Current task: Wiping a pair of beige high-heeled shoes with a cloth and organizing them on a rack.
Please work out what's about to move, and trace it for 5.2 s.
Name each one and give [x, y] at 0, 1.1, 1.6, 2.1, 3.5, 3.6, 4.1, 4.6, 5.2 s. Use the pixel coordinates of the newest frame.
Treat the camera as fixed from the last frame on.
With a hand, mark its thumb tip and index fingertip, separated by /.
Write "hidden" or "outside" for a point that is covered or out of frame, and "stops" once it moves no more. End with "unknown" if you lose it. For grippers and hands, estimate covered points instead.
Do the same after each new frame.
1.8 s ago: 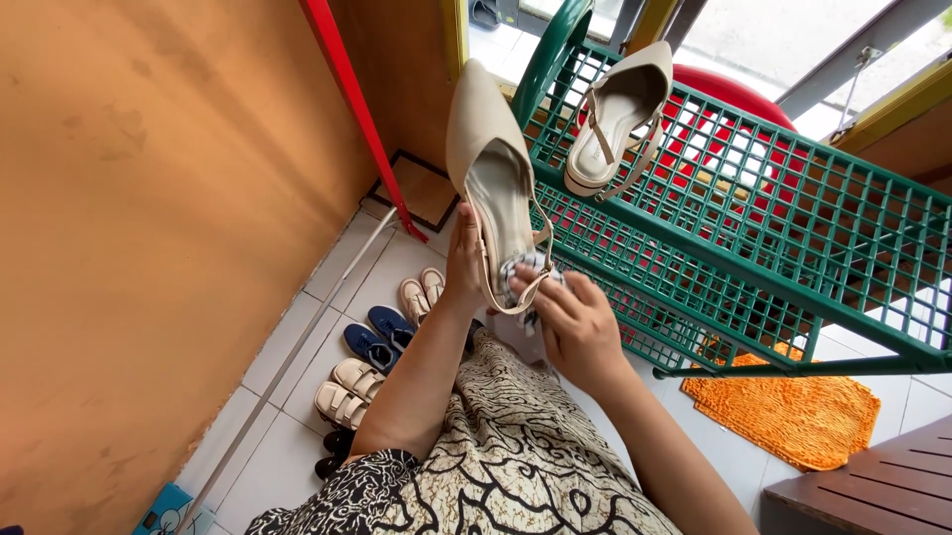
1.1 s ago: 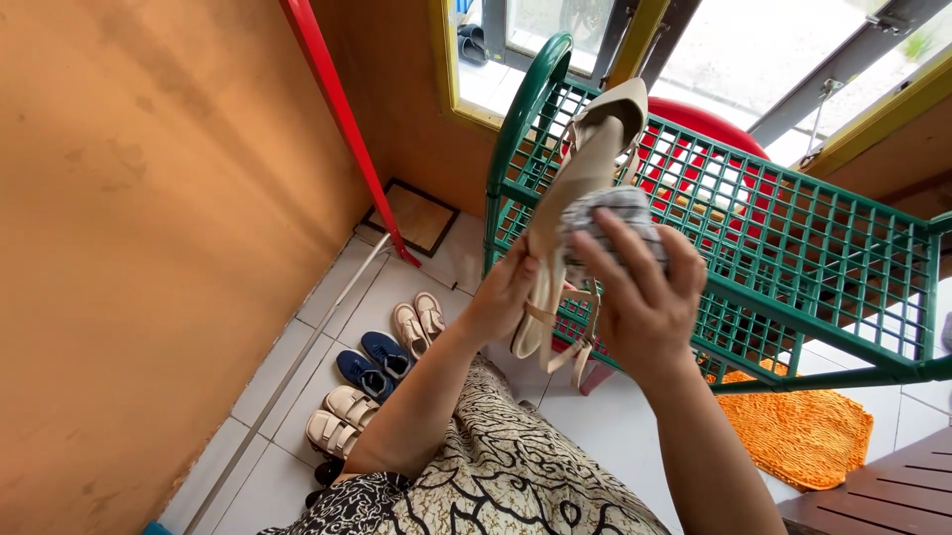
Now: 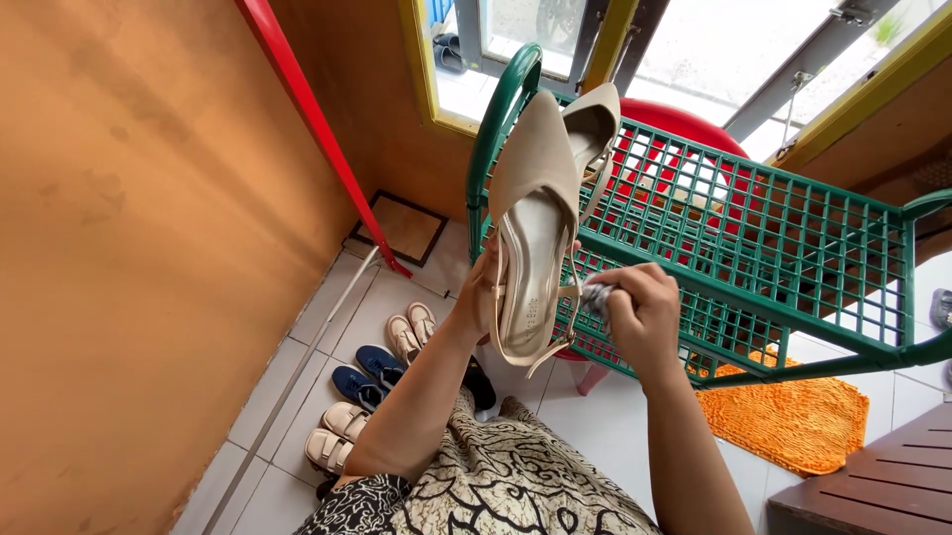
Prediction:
beige pointed slingback shoe: [534, 226] [686, 195] [652, 194] [646, 198] [642, 180] stops
beige pointed slingback shoe: [592, 137] [592, 137] [589, 158] [582, 157] [573, 165] [573, 165] [573, 165] [573, 165] [580, 151]
grey checkered cloth: [597, 300] [667, 324] [662, 304] [662, 302] [762, 248] [755, 245] [729, 247] [754, 249] [754, 249]
left hand: [513, 233]/[556, 215] [523, 239]/[531, 188] [565, 258]/[556, 201] [564, 257]/[557, 188] [563, 228]/[551, 177] [552, 213]/[549, 179] [533, 194]/[534, 175] [528, 154]/[545, 143] [544, 154]/[553, 149]
right hand: [614, 292]/[593, 286] [664, 271]/[675, 231] [649, 250]/[652, 226] [642, 252]/[654, 231] [809, 218]/[811, 213] [791, 218]/[793, 216] [747, 231]/[750, 226] [595, 248]/[601, 237] [573, 228]/[573, 219]

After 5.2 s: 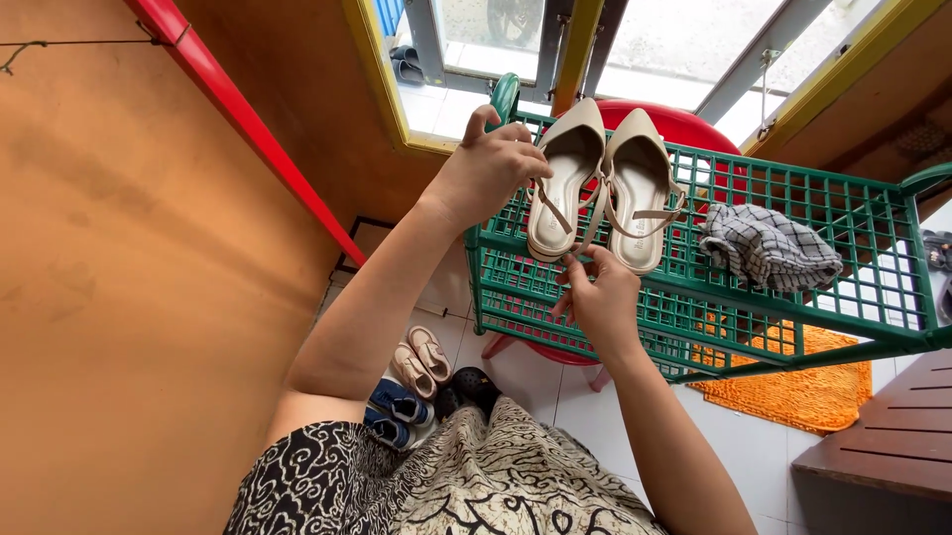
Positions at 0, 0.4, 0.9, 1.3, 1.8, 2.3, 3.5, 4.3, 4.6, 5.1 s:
beige pointed slingback shoe: [567, 178] [564, 180] [556, 179] [553, 180] [549, 182] [536, 190] [538, 183] [537, 176] [537, 179] [540, 184]
left hand: [530, 183]/[538, 177] [533, 188]/[539, 177] [523, 235]/[530, 223] [518, 233]/[523, 232] [513, 222]/[521, 220] [505, 223]/[511, 219] [518, 206]/[520, 199] [525, 224]/[515, 200] [529, 224]/[518, 201] [510, 224]/[517, 204]
right hand: [570, 258]/[568, 248] [564, 262]/[563, 262] [547, 248]/[546, 252] [540, 250]/[540, 265] [537, 219]/[548, 200] [531, 215]/[526, 204] [527, 214]/[526, 206] [523, 215]/[523, 200] [527, 217]/[524, 209] [525, 224]/[530, 223]

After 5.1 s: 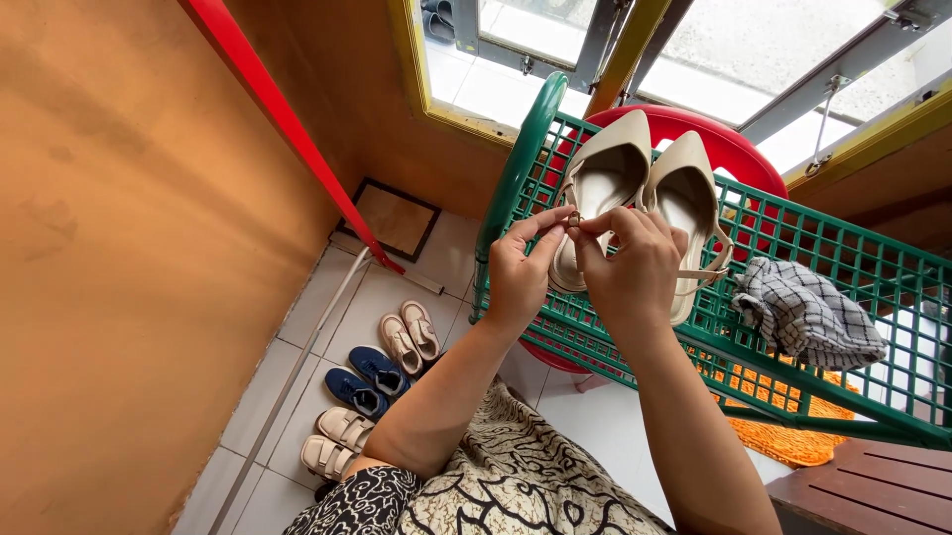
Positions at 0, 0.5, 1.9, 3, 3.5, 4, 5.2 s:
beige pointed slingback shoe: [683, 208] [683, 208] [683, 208] [660, 210] stops
beige pointed slingback shoe: [602, 190] [602, 187] [585, 175] stops
grey checkered cloth: [805, 314] [805, 314] [805, 314] [805, 314] [805, 314] [805, 314] [755, 257]
left hand: [561, 227]/[571, 207] [576, 234]/[568, 203] [667, 282]/[687, 267] [693, 272]/[686, 271] [703, 286]/[709, 272] [727, 314]/[748, 274] [767, 368]/[780, 337]
right hand: [576, 230]/[584, 231] [598, 235]/[602, 234] [715, 273]/[727, 254] [720, 276]/[721, 269] [736, 283]/[753, 267] [782, 304]/[813, 284] [778, 293]/[818, 288]

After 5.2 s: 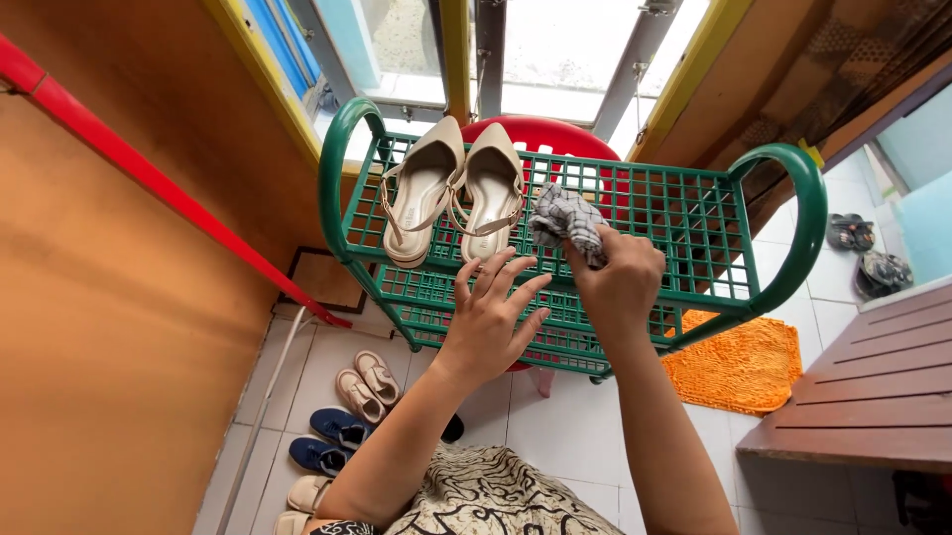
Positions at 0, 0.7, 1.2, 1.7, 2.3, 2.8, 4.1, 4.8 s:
left hand: [547, 309]/[550, 280] [497, 329]/[500, 295] [401, 422]/[347, 388] outside outside outside outside outside
right hand: [567, 246]/[594, 233] [518, 304]/[537, 261] [395, 426]/[389, 364] outside/[285, 472] outside outside outside outside

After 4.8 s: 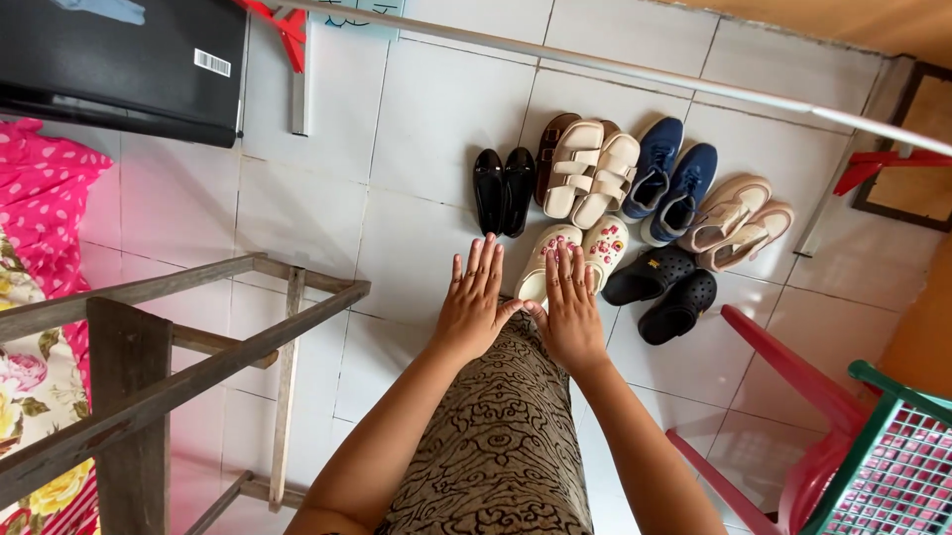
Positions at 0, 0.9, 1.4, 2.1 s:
left hand: [525, 301]/[502, 246] [496, 259]/[481, 210] [496, 262]/[478, 214] [500, 277]/[481, 233]
right hand: [519, 303]/[548, 252] [490, 260]/[515, 215] [490, 263]/[516, 218] [499, 278]/[515, 235]

